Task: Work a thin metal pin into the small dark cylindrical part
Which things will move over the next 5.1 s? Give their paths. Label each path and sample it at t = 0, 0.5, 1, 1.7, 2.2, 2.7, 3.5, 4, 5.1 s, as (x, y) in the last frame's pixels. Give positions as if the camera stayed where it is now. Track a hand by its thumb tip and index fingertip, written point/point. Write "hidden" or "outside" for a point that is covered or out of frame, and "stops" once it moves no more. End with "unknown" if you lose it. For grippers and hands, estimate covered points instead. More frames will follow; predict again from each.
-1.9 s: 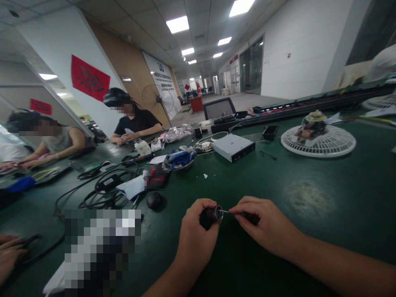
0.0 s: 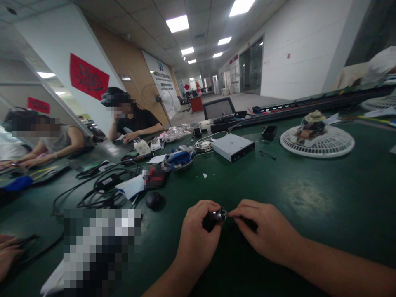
small dark cylindrical part: (217, 216) (216, 217) (212, 213) (210, 212) (221, 224) (223, 227) (212, 219) (213, 221) (216, 220)
thin metal pin tool with dark handle: (244, 220) (243, 217) (239, 213) (237, 221) (244, 217) (246, 218) (239, 216) (241, 223) (243, 221)
left hand: (216, 221)/(221, 212) (217, 222)/(222, 217) (214, 218)/(216, 208) (212, 219)/(213, 204) (223, 229)/(228, 215) (225, 231)/(233, 221) (210, 225)/(216, 206) (211, 226)/(221, 212) (214, 225)/(224, 214)
right hand: (239, 222)/(227, 220) (240, 217)/(227, 217) (241, 215)/(228, 214) (236, 230)/(236, 227) (235, 220)/(230, 222) (236, 224)/(236, 228) (240, 218)/(236, 221) (239, 225)/(234, 228) (239, 222)/(234, 223)

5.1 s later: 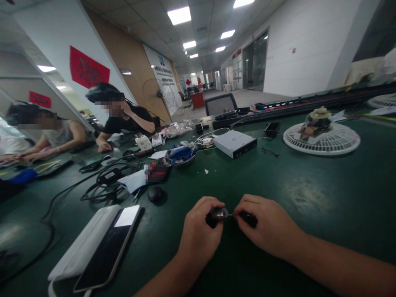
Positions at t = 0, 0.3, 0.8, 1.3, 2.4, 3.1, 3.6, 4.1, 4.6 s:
small dark cylindrical part: (217, 214) (218, 216) (211, 208) (223, 219) (222, 215) (216, 212) (212, 208) (213, 206) (224, 215)
thin metal pin tool with dark handle: (244, 216) (245, 212) (241, 224) (246, 215) (243, 211) (245, 214) (245, 213) (241, 226) (250, 208)
left hand: (216, 220)/(225, 209) (217, 219)/(228, 210) (214, 211)/(217, 199) (225, 223)/(232, 210) (223, 220)/(227, 205) (214, 218)/(221, 204) (214, 212)/(216, 198) (214, 211)/(218, 195) (226, 223)/(227, 204)
right hand: (240, 217)/(235, 218) (241, 214)/(235, 216) (237, 228)/(233, 225) (238, 215)/(234, 214) (240, 215)/(235, 210) (241, 217)/(232, 218) (237, 222)/(231, 217) (239, 226)/(226, 223) (238, 210)/(233, 211)

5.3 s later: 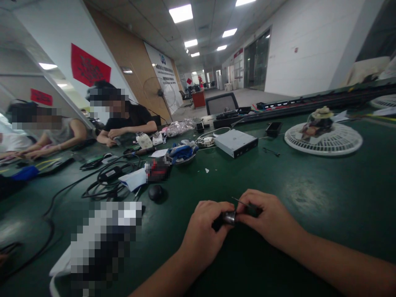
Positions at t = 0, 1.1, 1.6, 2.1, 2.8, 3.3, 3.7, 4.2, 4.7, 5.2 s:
small dark cylindrical part: (226, 218) (213, 207) (214, 210) (215, 211) (218, 213) (213, 208) (212, 205) (224, 217) (226, 221) (224, 223)
thin metal pin tool with dark handle: (249, 207) (243, 212) (245, 216) (245, 216) (245, 213) (240, 216) (241, 225) (247, 215) (245, 216) (243, 219)
left hand: (230, 224)/(236, 212) (213, 214)/(216, 202) (213, 215)/(218, 206) (215, 215)/(219, 207) (217, 217)/(224, 212) (214, 215)/(217, 202) (216, 210)/(216, 196) (228, 222)/(234, 209) (229, 224)/(236, 217) (226, 224)/(235, 215)
right hand: (238, 215)/(240, 217) (242, 215)/(229, 214) (241, 217)/(228, 216) (241, 217)/(227, 215) (241, 214)/(229, 213) (237, 227)/(229, 218) (238, 227)/(234, 222) (239, 214)/(232, 215) (239, 217)/(238, 219) (242, 219)/(237, 209)

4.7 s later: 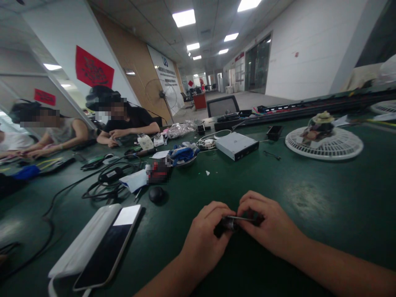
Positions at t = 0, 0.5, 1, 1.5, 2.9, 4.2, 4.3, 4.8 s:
small dark cylindrical part: (226, 224) (225, 226) (215, 212) (214, 213) (215, 215) (213, 210) (213, 210) (220, 217)
left hand: (230, 228)/(237, 220) (227, 227)/(236, 218) (214, 216)/(218, 207) (214, 218)/(220, 207) (215, 219)/(222, 211) (213, 215)/(218, 203) (213, 215)/(217, 202) (221, 222)/(229, 209)
right hand: (241, 221)/(239, 223) (243, 223)/(238, 212) (243, 216)/(232, 215) (244, 219)/(232, 218) (243, 221)/(232, 220) (239, 225)/(234, 222) (239, 227)/(231, 220) (239, 223)/(240, 223)

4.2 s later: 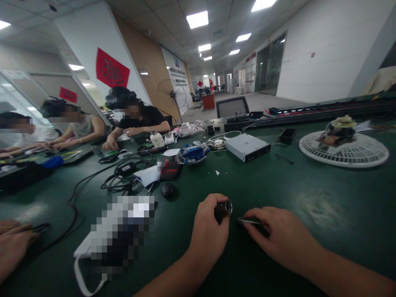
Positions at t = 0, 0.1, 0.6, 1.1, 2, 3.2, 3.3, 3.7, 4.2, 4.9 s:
small dark cylindrical part: (223, 209) (223, 209) (230, 216) (238, 223) (235, 218) (238, 223) (238, 223) (233, 217) (236, 224) (225, 208)
thin metal pin tool with dark handle: (256, 224) (253, 223) (256, 223) (261, 219) (259, 216) (260, 218) (260, 220) (259, 220) (258, 220) (256, 215)
left hand: (223, 214)/(228, 202) (223, 214)/(228, 201) (231, 221)/(240, 209) (241, 228)/(251, 219) (239, 225)/(243, 211) (240, 229)/(248, 220) (240, 228)/(248, 220) (238, 223)/(241, 209) (241, 227)/(247, 221) (225, 214)/(228, 202)
right hand: (250, 226)/(244, 222) (250, 228)/(241, 220) (249, 224)/(251, 224) (251, 221)/(251, 222) (249, 216)/(246, 221) (252, 224)/(250, 225) (253, 224)/(250, 224) (250, 219)/(243, 219) (249, 223)/(250, 221) (253, 216)/(245, 216)

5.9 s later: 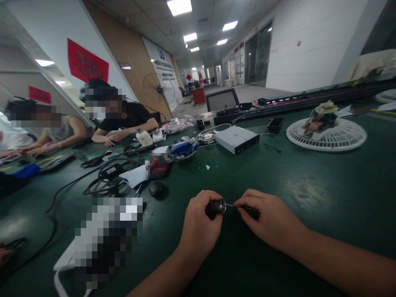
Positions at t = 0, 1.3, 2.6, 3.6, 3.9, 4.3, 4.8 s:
small dark cylindrical part: (217, 206) (221, 209) (215, 205) (224, 215) (225, 216) (226, 219) (224, 215)
thin metal pin tool with dark handle: (245, 208) (245, 213) (242, 211) (247, 212) (248, 210) (245, 217) (249, 206)
left hand: (216, 212)/(222, 202) (218, 213)/(225, 204) (216, 209)/(221, 196) (227, 220)/(236, 208) (229, 220)/(237, 209) (228, 223)/(240, 209) (222, 217)/(231, 206)
right hand: (242, 211)/(233, 210) (241, 214)/(231, 214) (239, 218)/(239, 218) (240, 213)/(235, 214) (239, 211)/(236, 215) (243, 217)/(241, 214) (242, 209)/(236, 208)

